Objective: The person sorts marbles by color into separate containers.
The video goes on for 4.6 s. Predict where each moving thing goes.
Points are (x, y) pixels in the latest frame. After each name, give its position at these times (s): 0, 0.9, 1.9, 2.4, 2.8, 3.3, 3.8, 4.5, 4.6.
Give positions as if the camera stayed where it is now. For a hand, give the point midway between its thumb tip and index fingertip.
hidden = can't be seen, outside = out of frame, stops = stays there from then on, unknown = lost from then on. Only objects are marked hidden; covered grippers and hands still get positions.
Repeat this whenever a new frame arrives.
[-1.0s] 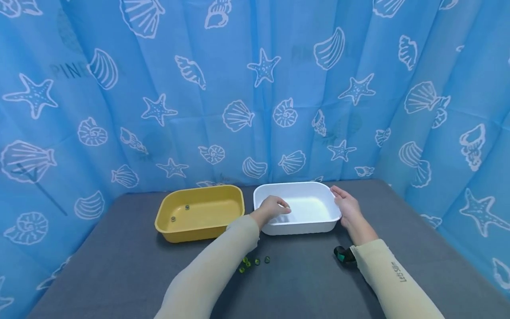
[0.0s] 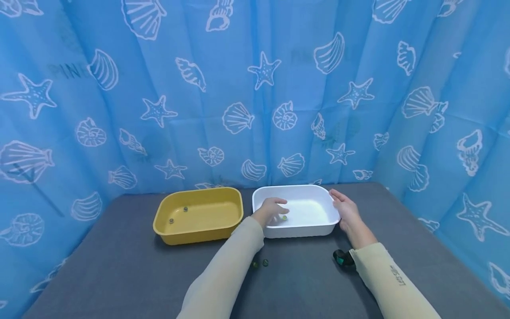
green glass marble: (265, 262) (265, 262) (265, 262) (265, 261) (265, 248) (266, 226) (269, 207) (283, 201) (284, 202)
left hand: (293, 208) (269, 225) (273, 265) (274, 264) (273, 250) (274, 227) (277, 207) (287, 204) (288, 204)

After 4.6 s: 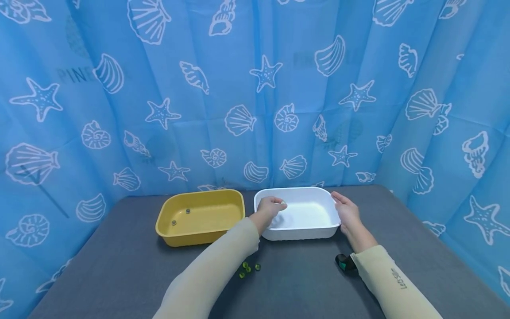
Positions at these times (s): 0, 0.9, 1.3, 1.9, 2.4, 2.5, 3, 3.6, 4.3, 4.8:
left hand: (290, 206) (284, 216) (287, 207) (278, 201) (261, 222) (258, 226) (247, 240) (236, 262) (240, 269) (242, 270)

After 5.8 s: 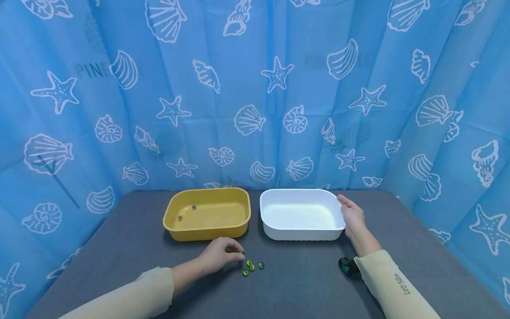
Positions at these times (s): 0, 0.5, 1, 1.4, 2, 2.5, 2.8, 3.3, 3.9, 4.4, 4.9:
green glass marble: (243, 253) (250, 239) (261, 224) (270, 211) (287, 202) hidden hidden hidden (292, 222) (292, 222) hidden
left hand: (250, 256) (257, 243) (269, 226) (277, 212) (293, 204) (299, 214) (296, 215) (295, 218) (295, 206) (291, 200) (276, 218)

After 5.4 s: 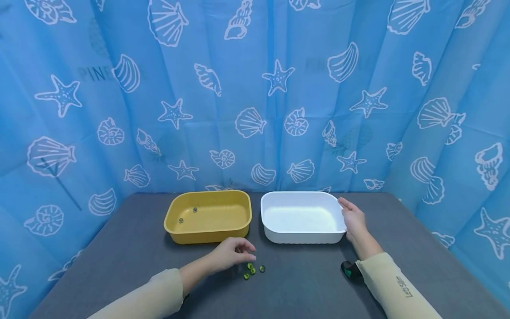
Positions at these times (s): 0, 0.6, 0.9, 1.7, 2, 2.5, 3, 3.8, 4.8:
green glass marble: (246, 276) (246, 276) (247, 275) (246, 269) (248, 258) (260, 237) (273, 218) (283, 201) hidden
left hand: (260, 254) (250, 275) (253, 276) (251, 272) (254, 262) (267, 240) (279, 222) (290, 204) (287, 215)

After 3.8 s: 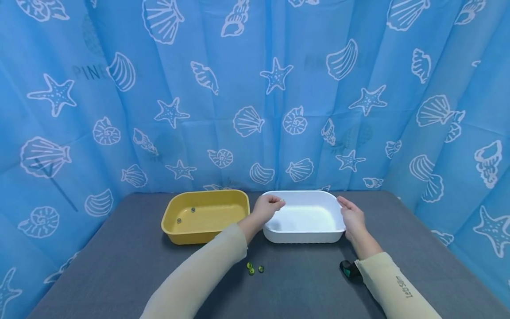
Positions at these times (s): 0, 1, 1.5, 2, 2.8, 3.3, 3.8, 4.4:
green glass marble: (282, 201) hidden hidden (275, 224) (275, 224) (275, 224) hidden hidden
left hand: (289, 203) (286, 215) (287, 215) (291, 194) (272, 230) (253, 258) (254, 267) (255, 268)

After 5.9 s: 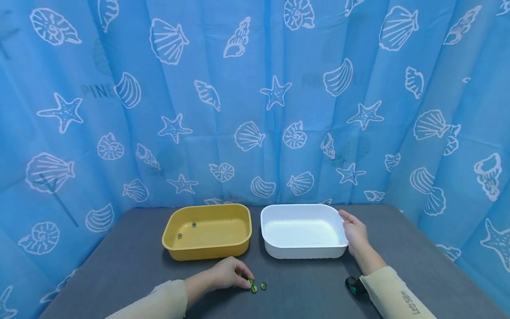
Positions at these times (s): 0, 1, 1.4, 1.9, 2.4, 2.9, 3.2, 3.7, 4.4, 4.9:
green glass marble: (251, 281) (274, 231) (283, 220) (288, 217) hidden hidden hidden (295, 228) stops
left hand: (257, 284) (282, 235) (290, 223) (295, 217) (295, 227) unknown

